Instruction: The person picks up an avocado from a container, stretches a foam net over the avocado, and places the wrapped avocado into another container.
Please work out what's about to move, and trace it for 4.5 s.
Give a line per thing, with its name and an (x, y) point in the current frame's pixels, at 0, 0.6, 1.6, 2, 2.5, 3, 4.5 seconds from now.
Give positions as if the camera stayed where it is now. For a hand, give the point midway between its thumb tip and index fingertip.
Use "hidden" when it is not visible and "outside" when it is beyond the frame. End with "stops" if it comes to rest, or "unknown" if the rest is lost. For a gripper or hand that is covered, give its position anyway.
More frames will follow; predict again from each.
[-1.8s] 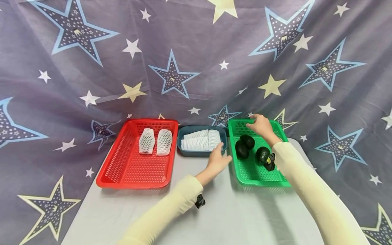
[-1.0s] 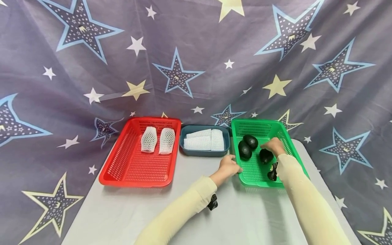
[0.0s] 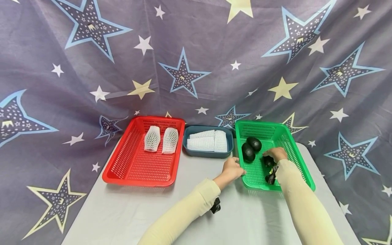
dark green avocado: (269, 161) (269, 161) (263, 135) (248, 132) (232, 140) (220, 146) (211, 160)
left hand: (236, 165) (236, 165) (237, 166) (237, 165) (216, 143) (213, 141) (200, 157)
right hand: (264, 154) (264, 155) (259, 131) (242, 127) (227, 137) (215, 142) (211, 158)

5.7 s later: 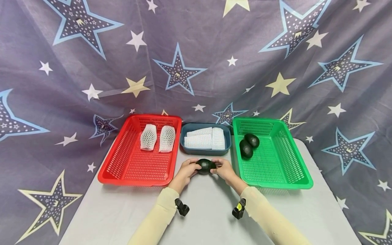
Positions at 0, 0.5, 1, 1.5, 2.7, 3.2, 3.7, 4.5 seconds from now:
white foam net sleeve: (218, 138) (218, 138) (217, 137) (215, 136) (215, 137) (218, 127) (213, 137) (210, 140)
left hand: (195, 163) (195, 164) (195, 163) (195, 162) (192, 160) (196, 146) (205, 145) (202, 144)
right hand: (206, 165) (209, 143) (214, 136) (212, 144) (218, 140) (218, 133) (213, 143) (210, 142)

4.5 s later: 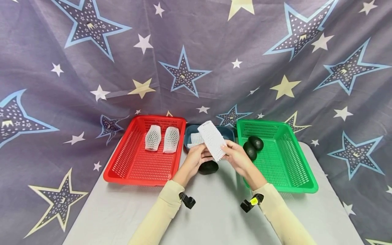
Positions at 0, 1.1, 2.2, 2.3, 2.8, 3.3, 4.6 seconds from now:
white foam net sleeve: (213, 140) (210, 149) (216, 153) (216, 153) (214, 159) (215, 161) (206, 163)
left hand: (206, 145) (208, 152) (206, 151) (204, 151) (201, 156) (201, 157) (191, 158)
right hand: (214, 143) (212, 149) (214, 151) (215, 151) (216, 159) (217, 162) (209, 162)

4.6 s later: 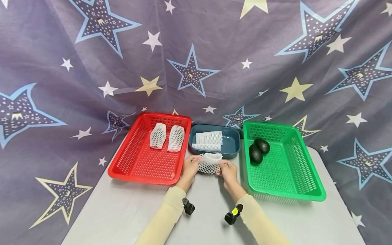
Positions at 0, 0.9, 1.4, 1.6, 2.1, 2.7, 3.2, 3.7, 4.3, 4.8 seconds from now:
left hand: (195, 157) (203, 162) (200, 162) (200, 163) (200, 163) (200, 165) (199, 168) (199, 167) (198, 167) (204, 165)
right hand: (214, 162) (218, 162) (217, 165) (217, 167) (217, 167) (217, 167) (217, 168) (218, 170) (219, 170) (216, 165)

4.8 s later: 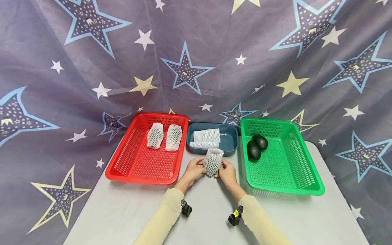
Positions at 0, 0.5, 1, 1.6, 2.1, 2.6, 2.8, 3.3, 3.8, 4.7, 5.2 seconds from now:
dark green avocado: (212, 165) (212, 147) (211, 143) (215, 141) (210, 144) (206, 143) (199, 139) (173, 125) (150, 127) (156, 149) (157, 150)
white foam net sleeve: (213, 162) (212, 144) (211, 142) (215, 140) (210, 142) (206, 142) (199, 138) (173, 123) (150, 125) (156, 149) (157, 150)
left hand: (202, 163) (206, 149) (206, 149) (205, 143) (204, 144) (200, 142) (194, 138) (168, 124) (147, 127) (153, 147) (153, 148)
right hand: (214, 163) (214, 154) (216, 149) (216, 146) (215, 148) (210, 147) (204, 147) (183, 156) (174, 162) stops

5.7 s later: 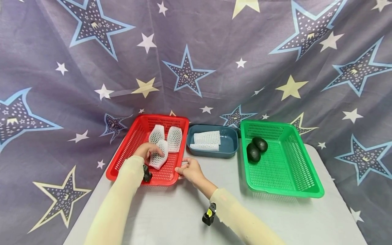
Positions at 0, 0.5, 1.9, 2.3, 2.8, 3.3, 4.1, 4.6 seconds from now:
left hand: (154, 154) (153, 152) (179, 132) (213, 143) (239, 165) (241, 167) stops
right hand: (173, 165) (173, 165) (191, 145) (223, 124) (242, 133) (247, 144) (246, 149) (246, 150)

